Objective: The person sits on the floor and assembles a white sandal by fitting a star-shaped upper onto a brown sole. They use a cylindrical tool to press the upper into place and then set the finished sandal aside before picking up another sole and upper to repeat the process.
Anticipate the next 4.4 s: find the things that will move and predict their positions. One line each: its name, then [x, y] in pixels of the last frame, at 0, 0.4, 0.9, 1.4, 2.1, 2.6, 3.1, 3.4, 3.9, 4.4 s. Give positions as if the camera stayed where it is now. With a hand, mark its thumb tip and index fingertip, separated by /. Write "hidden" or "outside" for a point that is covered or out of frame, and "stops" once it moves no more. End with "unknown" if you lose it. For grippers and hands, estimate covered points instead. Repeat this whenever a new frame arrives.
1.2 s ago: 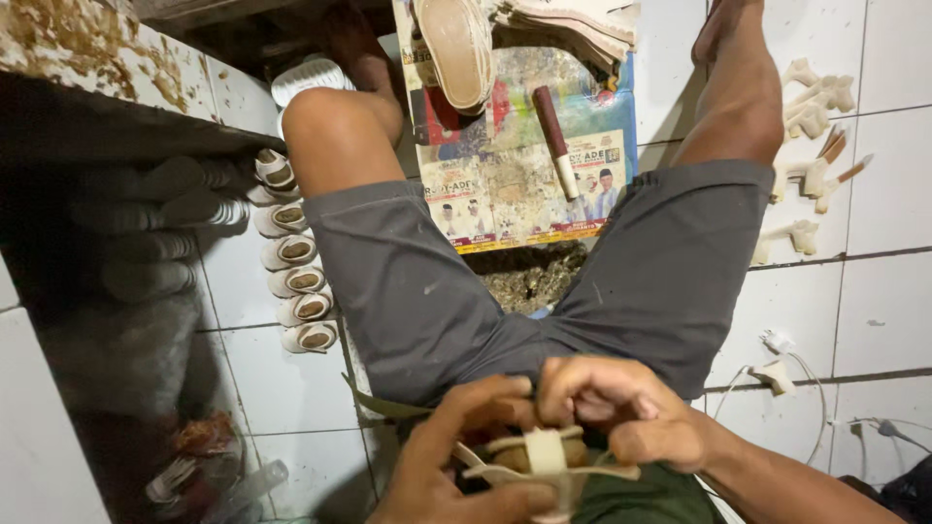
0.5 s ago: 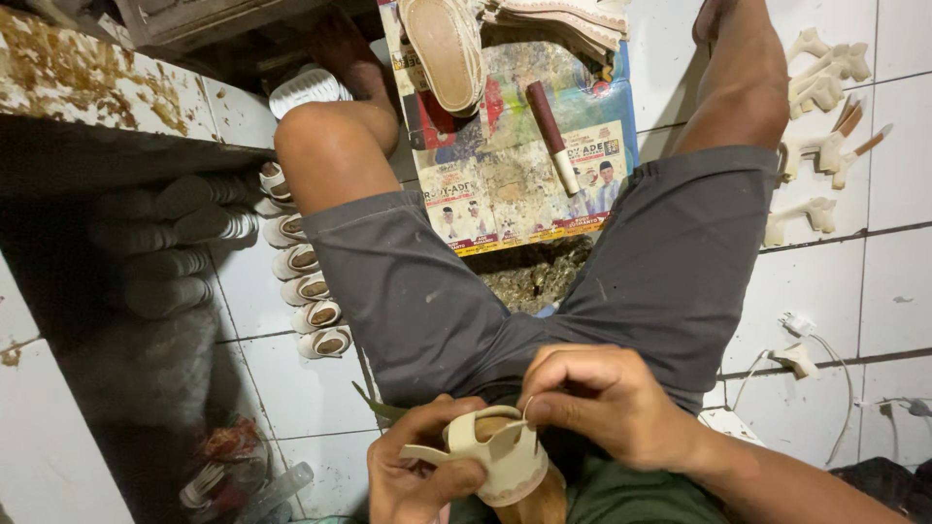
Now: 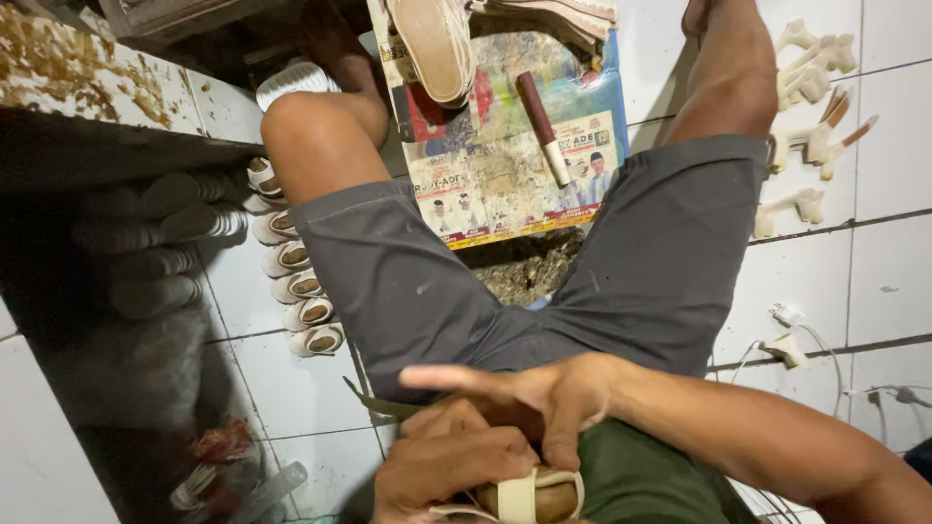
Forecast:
white sandal on a wooden shoe last: [527, 498] [520, 445] [520, 450] [531, 458] [554, 491] [548, 443] [561, 451] [581, 472] [554, 453] [548, 468]
left hand: [529, 520]/[520, 465] [510, 447]/[503, 393] [516, 454]/[511, 400] [522, 472]/[515, 403] [547, 498]/[556, 448] [551, 453]/[496, 342] [507, 420]/[522, 431] [527, 457]/[588, 377] [506, 451]/[519, 426] [525, 432]/[527, 433]
right hand: [577, 487]/[411, 385] [581, 424]/[544, 381] [548, 383]/[550, 388] [565, 394]/[560, 399] [581, 475]/[504, 372] [604, 447]/[576, 341] [613, 446]/[587, 380] [641, 481]/[600, 414] [602, 455]/[570, 393] [590, 491]/[584, 313]

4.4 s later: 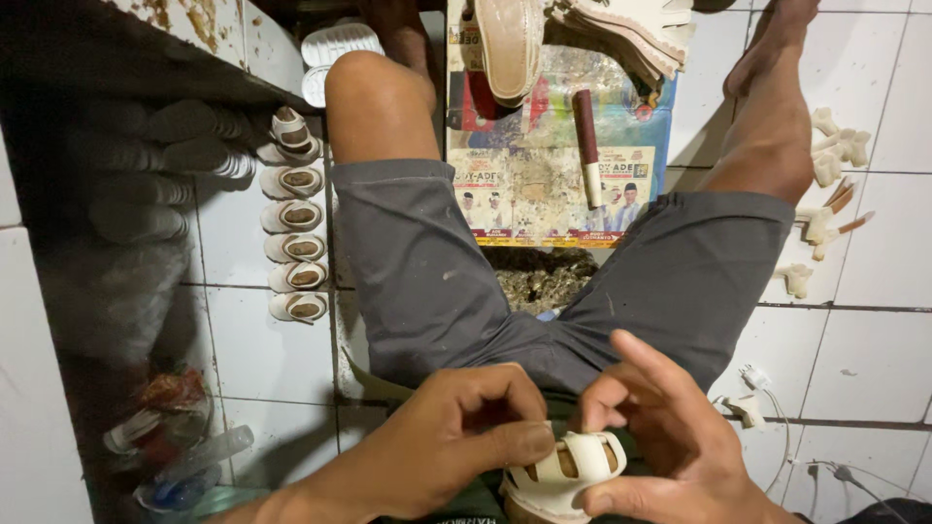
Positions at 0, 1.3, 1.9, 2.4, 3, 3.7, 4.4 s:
white sandal on a wooden shoe last: [562, 480] [529, 266] [558, 235] [506, 217] [509, 198] [549, 190] hidden
cream strap piece with brown tip: [792, 277] [792, 277] [792, 277] [792, 277] [792, 277] [792, 277] [807, 299]
left hand: [546, 441]/[543, 442] [519, 256]/[519, 231] [522, 244]/[523, 193] [519, 217]/[508, 180] [517, 212]/[502, 163] [590, 324]/[606, 302] [628, 321]/[651, 317]
right hand: [597, 511]/[624, 337] [539, 349]/[577, 281] [599, 317]/[644, 261] [611, 289]/[638, 242] [787, 224]/[792, 214] [733, 300]/[747, 301] [889, 309]/[888, 305]

